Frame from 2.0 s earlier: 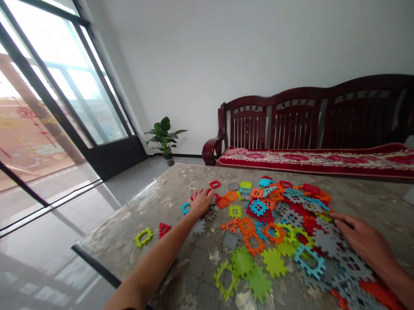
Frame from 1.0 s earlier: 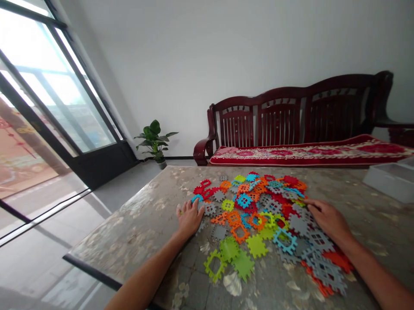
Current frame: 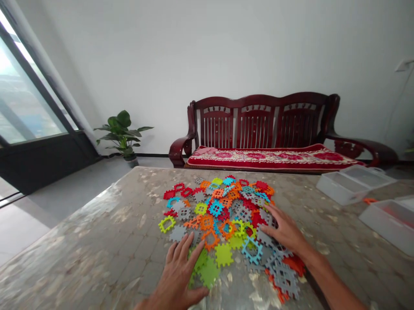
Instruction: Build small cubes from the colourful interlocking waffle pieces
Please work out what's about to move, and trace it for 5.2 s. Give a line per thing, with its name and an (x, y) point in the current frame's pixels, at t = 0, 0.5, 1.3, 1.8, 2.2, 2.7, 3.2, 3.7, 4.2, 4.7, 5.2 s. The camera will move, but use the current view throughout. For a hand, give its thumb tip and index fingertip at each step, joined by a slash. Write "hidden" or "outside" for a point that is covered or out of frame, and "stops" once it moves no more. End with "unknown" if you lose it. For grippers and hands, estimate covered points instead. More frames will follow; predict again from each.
green solid square piece: (210, 272) (219, 261) stops
left hand: (202, 292)/(204, 244) (213, 273)/(217, 259) (210, 184)/(203, 176) (217, 191)/(211, 182) (211, 180)/(210, 182) (210, 184)/(205, 178) (207, 187)/(206, 180) (198, 184)/(196, 180) unknown
right hand: (262, 225)/(263, 206) (266, 222)/(265, 210) (263, 197)/(261, 189) (254, 191)/(256, 182) (259, 192)/(255, 181) (258, 201)/(254, 187) (260, 199)/(254, 197) (249, 202)/(245, 193) (291, 207)/(286, 204) stops

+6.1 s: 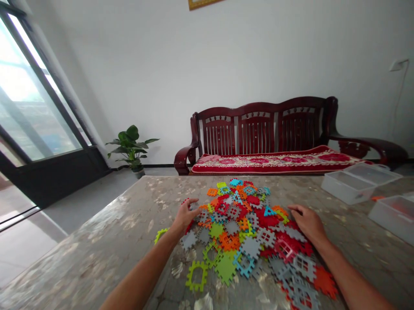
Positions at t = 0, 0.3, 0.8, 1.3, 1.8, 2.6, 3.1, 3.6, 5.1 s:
pile of colourful waffle pieces: (245, 231) (245, 231) (246, 232) (248, 228) (245, 226) (240, 225) (241, 225) (236, 222) (232, 217)
green solid square piece: (226, 268) (226, 268) (227, 271) (262, 296) (262, 296) (262, 296) (266, 306) hidden hidden
left hand: (206, 207)/(202, 199) (218, 202)/(218, 195) (225, 263)/(219, 213) (266, 268)/(259, 217) (278, 246)/(268, 208) (224, 205)/(232, 182) (257, 306)/(257, 244) (303, 301)/(284, 242) (275, 295)/(279, 251)
right hand: (293, 210)/(287, 208) (290, 210)/(285, 206) (284, 243)/(274, 207) (270, 223)/(269, 207) (268, 210)/(266, 205) (234, 190)/(231, 192) (278, 212)/(274, 209) (280, 233)/(272, 222) (280, 218)/(273, 209)

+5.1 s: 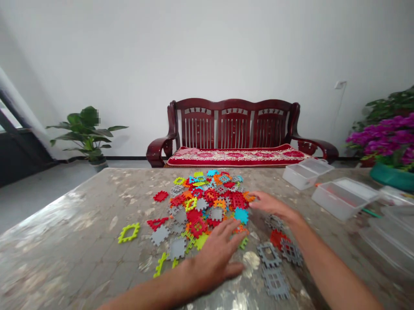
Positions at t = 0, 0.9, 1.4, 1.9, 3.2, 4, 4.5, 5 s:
left hand: (240, 270)/(245, 233) (277, 263)/(265, 241) (245, 231)/(239, 222) (186, 234)/(183, 205) (200, 255)/(197, 212) (206, 250)/(203, 214) (210, 251)/(203, 212) (213, 251)/(206, 210)
right hand: (249, 205)/(244, 198) (265, 218)/(261, 221) (245, 194)/(244, 199) (230, 203)/(232, 189) (222, 213)/(223, 201) (225, 230)/(230, 214) (213, 228)/(215, 208) unknown

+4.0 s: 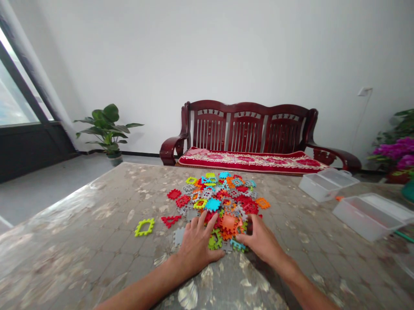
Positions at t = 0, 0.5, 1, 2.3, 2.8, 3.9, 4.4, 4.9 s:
green solid square piece: (248, 250) (248, 250) (248, 250) (248, 250) (271, 282) (228, 225) (211, 231) hidden
left hand: (219, 254)/(217, 216) (222, 255)/(217, 214) (226, 255)/(219, 212) (206, 255)/(209, 224) (194, 265)/(202, 247) (208, 264)/(205, 218) (215, 268)/(213, 223) (215, 261)/(214, 224)
right hand: (239, 236)/(243, 219) (227, 232)/(229, 211) unknown

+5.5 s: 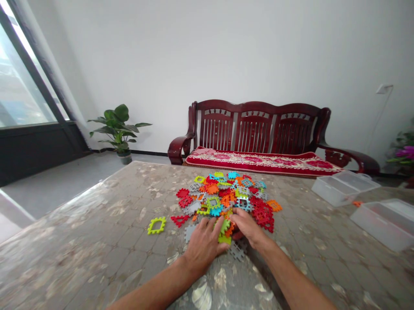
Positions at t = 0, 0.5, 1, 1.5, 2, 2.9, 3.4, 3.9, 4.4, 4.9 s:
lime square frame piece: (157, 226) (157, 226) (157, 226) (157, 226) (157, 226) (161, 222) (162, 230) (167, 229) (189, 192) (205, 193)
grey solid square piece: (190, 233) (194, 234) (194, 234) (193, 234) (193, 243) (204, 198) (204, 198) (204, 198) (204, 198) hidden
grey window grid piece: (238, 250) (238, 250) (238, 250) (239, 248) (237, 243) (235, 227) (233, 232) (232, 230) (234, 211) hidden
left hand: (229, 247)/(226, 220) (235, 232)/(232, 212) (232, 197)/(230, 189) (193, 244)/(194, 229) (190, 253)/(192, 238) (168, 229)/(169, 210) (161, 235)/(165, 225) (163, 238)/(170, 223) (193, 195)/(189, 186) (180, 189)/(182, 184)
right hand: (227, 216)/(226, 213) (232, 210)/(231, 209) (241, 185)/(240, 184) (238, 270)/(231, 231) (237, 260)/(230, 229) (241, 238)/(234, 217) (238, 245)/(231, 225) (236, 239)/(231, 226) (236, 223)/(232, 210) (253, 183)/(253, 178)

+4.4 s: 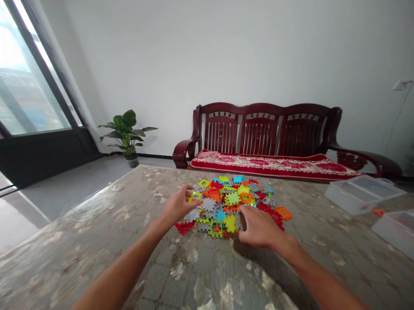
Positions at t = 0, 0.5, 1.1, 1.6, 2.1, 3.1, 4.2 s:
pile of colourful waffle pieces: (232, 206) (230, 206) (231, 213) (242, 230) (243, 229) hidden (240, 233)
lime square frame piece: (194, 197) (210, 198) (213, 203) (224, 222) (228, 225) stops
left hand: (198, 201)/(193, 191) (185, 194)/(187, 189) (205, 198)/(208, 194) (223, 205)/(225, 202) (223, 179)/(224, 176) unknown
right hand: (243, 232)/(239, 218) (260, 188)/(260, 183) (255, 196)/(253, 192) (271, 216)/(264, 209) (284, 205)/(277, 202) (281, 206)/(276, 203) (264, 191)/(263, 187)

